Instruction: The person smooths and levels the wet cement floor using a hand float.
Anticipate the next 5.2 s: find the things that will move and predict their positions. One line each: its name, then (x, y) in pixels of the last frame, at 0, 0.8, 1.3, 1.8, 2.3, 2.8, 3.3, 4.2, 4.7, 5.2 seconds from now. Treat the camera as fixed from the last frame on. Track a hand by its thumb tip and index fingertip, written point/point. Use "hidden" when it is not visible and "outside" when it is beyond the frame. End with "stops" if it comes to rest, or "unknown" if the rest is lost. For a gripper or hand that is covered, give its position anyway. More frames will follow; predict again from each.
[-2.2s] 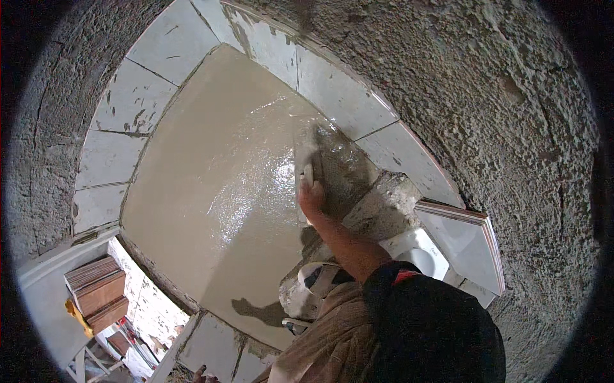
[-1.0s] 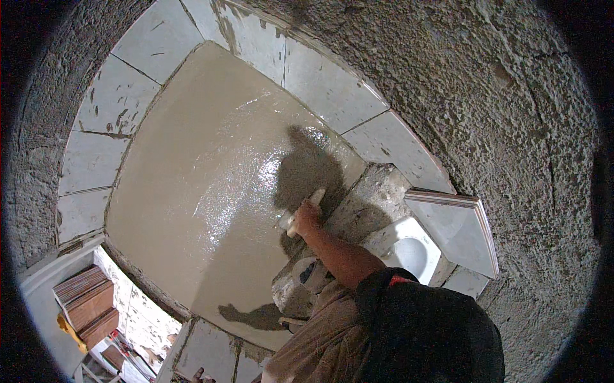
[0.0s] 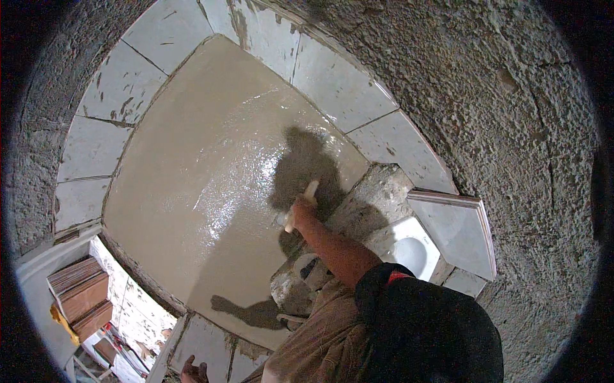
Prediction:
hand float with pale handle: (311, 191) (329, 186) (340, 183) (296, 183) (285, 156) (319, 113) (322, 99) (272, 229) (241, 129) (312, 84)
left hand: (206, 350)/(196, 339) (313, 212)/(321, 191) (267, 242)/(267, 216) (221, 285)/(214, 253) (193, 362)/(176, 350) (197, 353)/(187, 344) (215, 380)/(206, 371) outside outside/(223, 381) outside/(243, 380)
right hand: (323, 184)/(322, 185) (321, 182)/(318, 184) (328, 186)/(330, 188) (295, 199)/(299, 193) (291, 169)/(298, 165) (319, 125)/(323, 121) (324, 106)/(333, 106) (285, 227)/(281, 222) (254, 138)/(260, 130) (310, 92)/(322, 89)

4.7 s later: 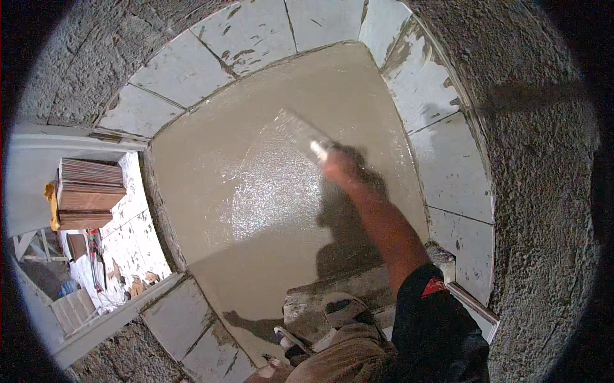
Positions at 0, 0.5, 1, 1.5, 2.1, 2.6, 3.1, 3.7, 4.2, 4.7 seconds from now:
hand float with pale handle: (315, 148) (393, 140) (401, 182) (360, 100) (349, 137) (362, 168) (356, 176) (348, 153) (359, 198) (366, 159)
left hand: (181, 370)/(179, 363) (199, 377)/(199, 370) (194, 373)/(197, 365) (172, 367)/(176, 359) (173, 376)/(179, 369) unknown
right hand: (323, 163)/(330, 158) (390, 146)/(399, 148) (399, 200)/(399, 197) (347, 108)/(346, 109) (338, 144)/(338, 145) (351, 183)/(355, 183) (353, 189)/(349, 191) (331, 155)/(341, 161) (348, 199)/(353, 203) (362, 175)/(370, 168)

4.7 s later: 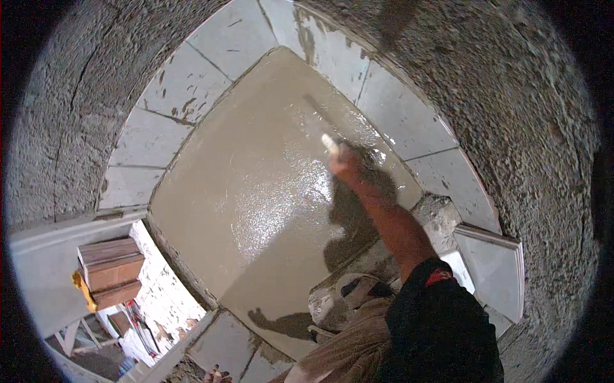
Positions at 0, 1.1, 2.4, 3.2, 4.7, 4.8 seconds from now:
hand float with pale handle: (329, 144) (328, 213) (333, 168) (341, 210) (357, 187) (345, 210)
left hand: (217, 374)/(217, 368) outside/(223, 373) (219, 369)/(219, 362) (214, 365)/(213, 358) (206, 361)/(202, 355) (207, 362)/(204, 355)
right hand: (332, 160)/(337, 150) (341, 219)/(344, 215) (312, 178)/(318, 178) (340, 231)/(345, 225) (350, 214)/(359, 210) (346, 242)/(343, 234)

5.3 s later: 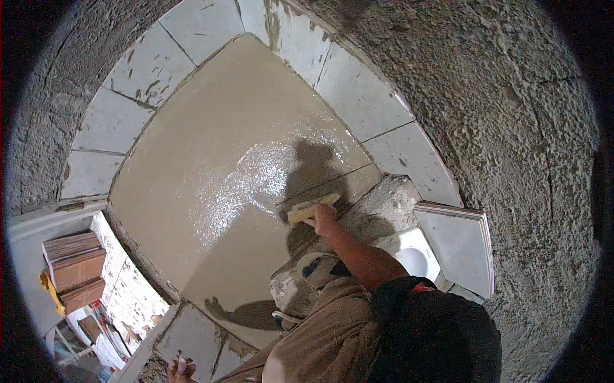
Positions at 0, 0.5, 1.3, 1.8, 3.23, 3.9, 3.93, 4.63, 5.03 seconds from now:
hand float with pale handle: (324, 200) (307, 186) (261, 138) (273, 142) (293, 126) (300, 159) (298, 155) (230, 200) (247, 179)
left hand: (182, 366)/(187, 361) (184, 368)/(189, 363) (185, 375)/(182, 366) (191, 382)/(188, 374) outside outside outside outside outside
right hand: (309, 224)/(310, 213) (295, 191)/(298, 192) (241, 153)/(248, 157) (269, 168)/(271, 157) (301, 138)/(308, 135) (295, 172)/(305, 166) (296, 166)/(306, 162) (254, 213)/(253, 201) (270, 187)/(268, 178)

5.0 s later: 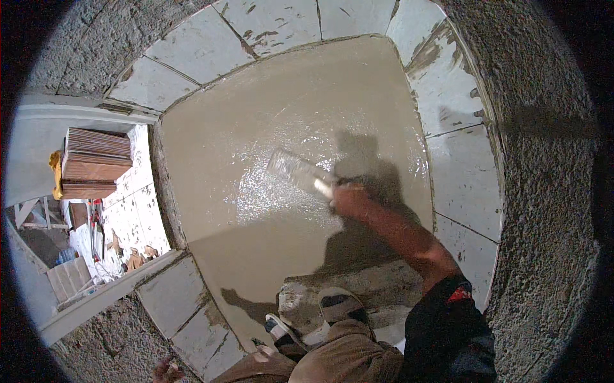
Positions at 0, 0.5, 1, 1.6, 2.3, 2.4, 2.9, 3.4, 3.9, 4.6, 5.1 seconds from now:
hand float with pale handle: (317, 182) (400, 155) (396, 183) (309, 236) (368, 235) (372, 218) (345, 228) (362, 253) (375, 198) (407, 200) (416, 193)
left hand: (169, 365)/(165, 355) (171, 365)/(166, 357) (163, 353)/(159, 342) (161, 343)/(155, 327) (158, 335)/(154, 321) (158, 334)/(154, 320) (160, 331)/(155, 317) (160, 331)/(155, 316) (155, 331)/(150, 317) (157, 323)/(153, 309) (160, 324)/(154, 309)
right hand: (334, 203)/(337, 192) (400, 174)/(408, 167) (396, 200)/(404, 194) (331, 252)/(330, 241) (385, 240)/(382, 231) (391, 225)/(386, 213) (369, 233)/(365, 224) (384, 254)/(377, 245) (385, 220)/(389, 207) (406, 223)/(412, 220) (416, 209)/(423, 207)

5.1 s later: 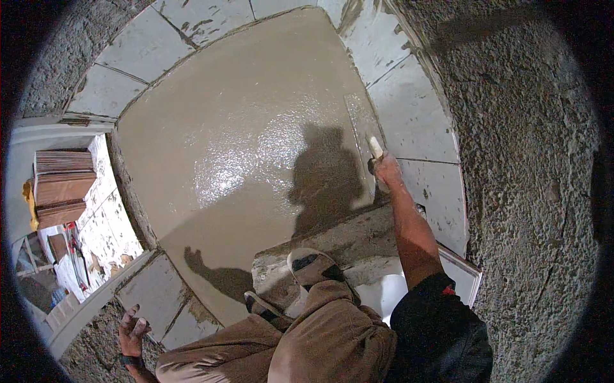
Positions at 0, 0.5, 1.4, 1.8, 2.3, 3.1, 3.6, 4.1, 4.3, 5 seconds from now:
hand float with pale handle: (370, 146) (308, 161) (335, 119) (348, 93) (330, 46) (329, 41) (330, 40) (300, 52) (290, 57) (250, 70)
left hand: (142, 322)/(135, 309) (142, 326)/(134, 312) (145, 326)/(138, 314) (139, 339)/(132, 330) (129, 346)/(122, 338) (158, 375)/(152, 369) outside outside outside outside
right hand: (374, 160)/(381, 158) (319, 179)/(315, 167) (343, 135)/(348, 130) (351, 102)/(358, 101) (337, 57)/(345, 54) (332, 45)/(339, 45) (334, 46)/(341, 44) (304, 60)/(310, 56) (291, 62)/(297, 59) (251, 81)/(258, 74)

